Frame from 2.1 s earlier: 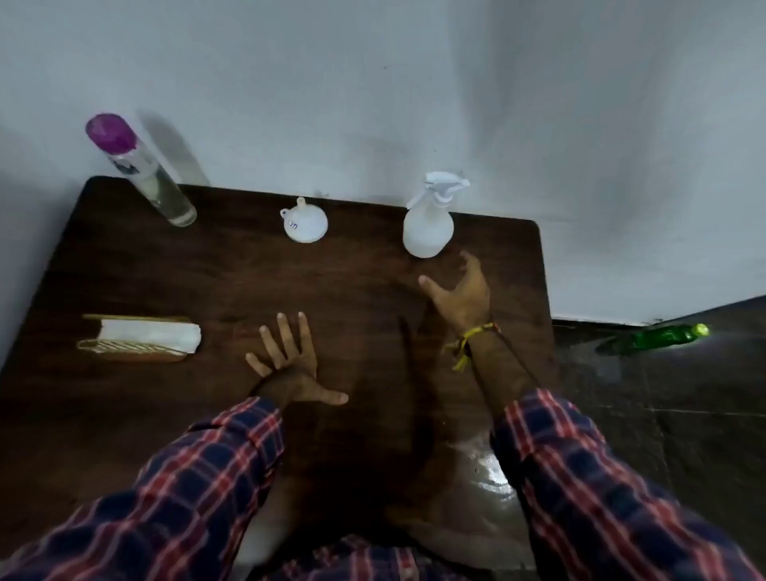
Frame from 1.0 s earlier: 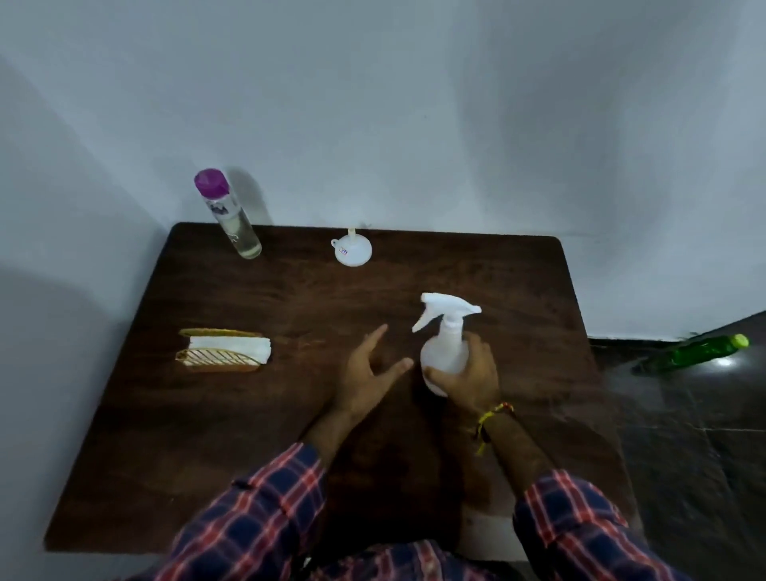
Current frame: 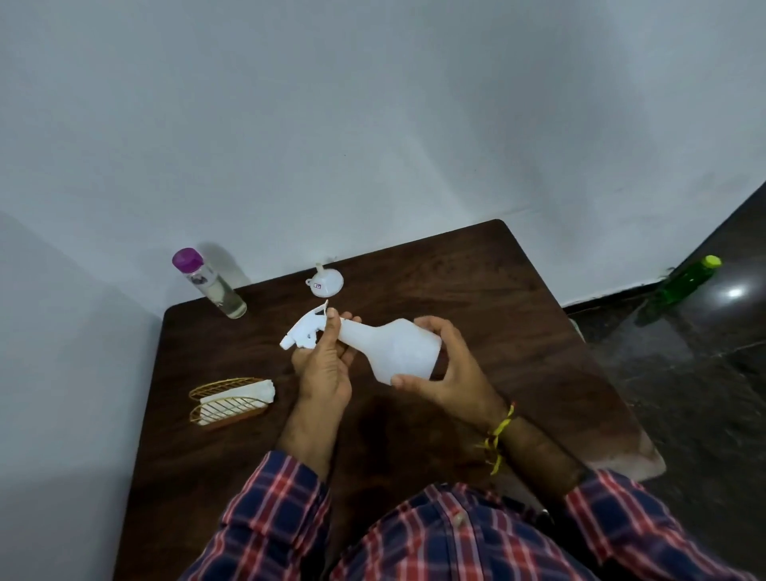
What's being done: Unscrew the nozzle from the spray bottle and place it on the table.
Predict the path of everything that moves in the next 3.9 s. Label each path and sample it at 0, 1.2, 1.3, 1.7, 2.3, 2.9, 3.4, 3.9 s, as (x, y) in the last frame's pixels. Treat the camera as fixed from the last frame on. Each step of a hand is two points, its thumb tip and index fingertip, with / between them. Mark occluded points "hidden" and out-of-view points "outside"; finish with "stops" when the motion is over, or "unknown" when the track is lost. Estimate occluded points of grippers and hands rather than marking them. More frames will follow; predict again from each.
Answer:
translucent white spray bottle body: (399, 350) (436, 367) (443, 370) (453, 370) (463, 375) (434, 367) (425, 369) (420, 372)
white trigger nozzle with tube: (309, 328) (288, 288) (282, 284) (260, 283) (241, 304) (313, 356) (328, 385) (327, 388)
left hand: (342, 315)/(337, 315) (329, 276)/(323, 279) (319, 267)/(315, 270) (293, 262)/(285, 266) (274, 284)/(252, 287) (333, 365)/(323, 363) (339, 389)/(314, 391) (329, 415)/(304, 406)
right hand: (396, 375)/(418, 325) (429, 401)/(442, 342) (434, 403)/(450, 341) (442, 404)/(458, 342) (454, 404)/(471, 349) (424, 397)/(450, 348) (416, 398)/(441, 352) (418, 407)/(450, 359)

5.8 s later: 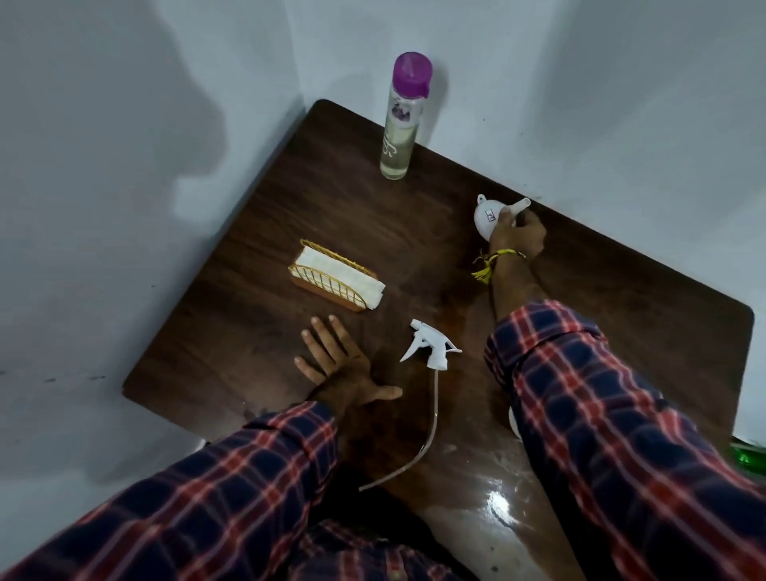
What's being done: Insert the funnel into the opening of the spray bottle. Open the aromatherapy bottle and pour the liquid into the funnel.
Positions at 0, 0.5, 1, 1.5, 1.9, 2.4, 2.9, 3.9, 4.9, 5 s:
translucent white spray bottle body: (515, 422) (515, 422) (515, 422) (554, 428) (543, 431) (530, 430) (520, 426) stops
white plastic funnel: (493, 217) (472, 338) (722, 466) (678, 468) (624, 451) (622, 467) (642, 482) stops
tall clear aromatherapy bottle: (400, 134) (400, 134) (400, 134) (400, 134) (400, 134) (400, 134) (400, 134) (395, 130) (520, 400) (551, 449)
purple bottle cap: (412, 74) (412, 74) (412, 74) (412, 74) (412, 74) (412, 74) (412, 74) (410, 77) (689, 368) outside
left hand: (406, 393)/(327, 320) (395, 389)/(320, 328) (561, 482)/(562, 384) (573, 469)/(575, 413) (571, 471)/(566, 409) (558, 482)/(557, 399) (421, 367)/(411, 345) (341, 365)/(305, 298) (683, 403)/(681, 296) outside
right hand: (503, 211)/(505, 213) (494, 323)/(483, 322) (751, 473)/(688, 423) (672, 480)/(665, 468) (642, 457)/(635, 438) (647, 446)/(686, 416) (580, 390)/(615, 351) (374, 117)/(412, 111) (515, 392)/(564, 332) (553, 451)/(597, 378)

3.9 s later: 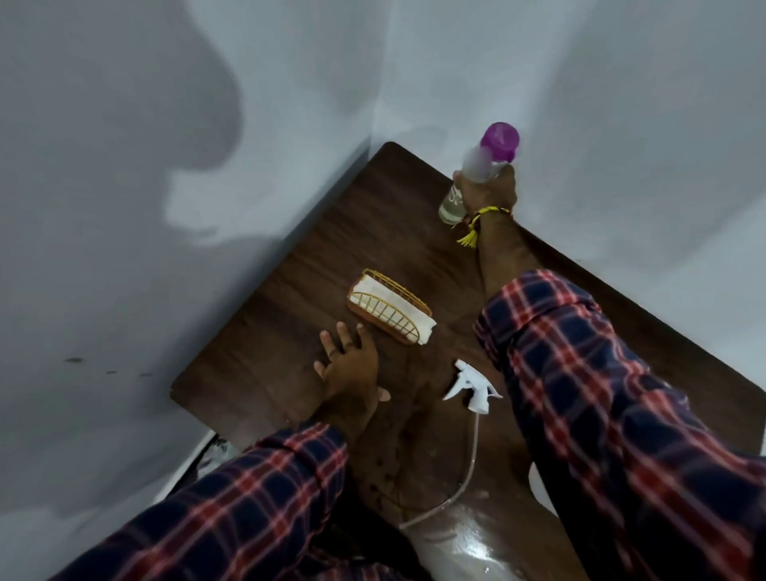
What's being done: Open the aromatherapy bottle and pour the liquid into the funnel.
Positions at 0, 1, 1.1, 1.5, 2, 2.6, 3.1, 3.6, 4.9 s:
tall clear aromatherapy bottle: (469, 182) (616, 452) (651, 501) outside outside outside outside outside outside
purple bottle cap: (499, 141) outside outside outside outside outside outside outside (535, 472)
left hand: (386, 395)/(358, 323) outside outside outside outside outside outside outside (525, 479)/(524, 435)
right hand: (457, 170)/(489, 169) (643, 456)/(696, 407) (699, 519)/(735, 455) outside outside outside outside outside outside

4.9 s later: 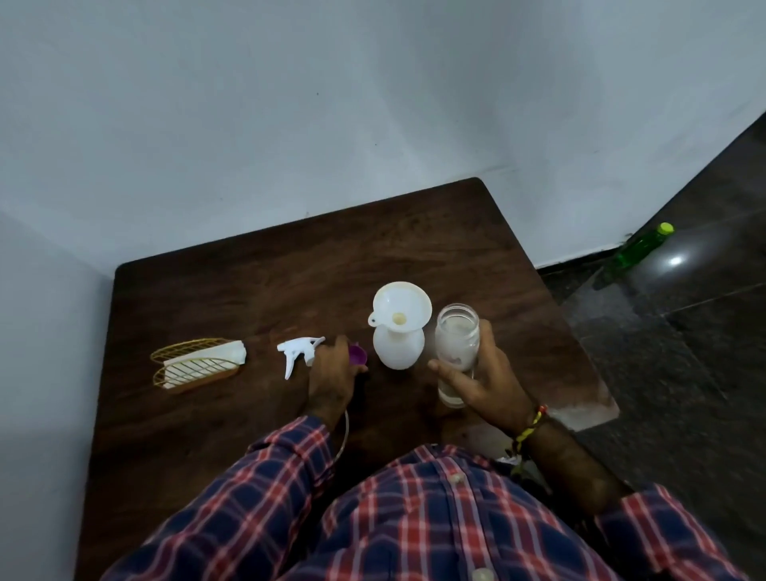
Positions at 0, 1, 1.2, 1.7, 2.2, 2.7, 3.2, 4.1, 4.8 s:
tall clear aromatherapy bottle: (456, 351) (475, 316) (480, 317) (489, 315) (490, 312) (491, 312) (494, 310) stops
left hand: (368, 366)/(346, 342) (438, 326)/(398, 273) (438, 330)/(402, 278) stops
right hand: (433, 361)/(453, 324) (451, 331)/(456, 284) (451, 330)/(452, 283) (458, 331)/(453, 282) (457, 329)/(452, 279) (462, 331)/(453, 282) (464, 328)/(452, 281) stops

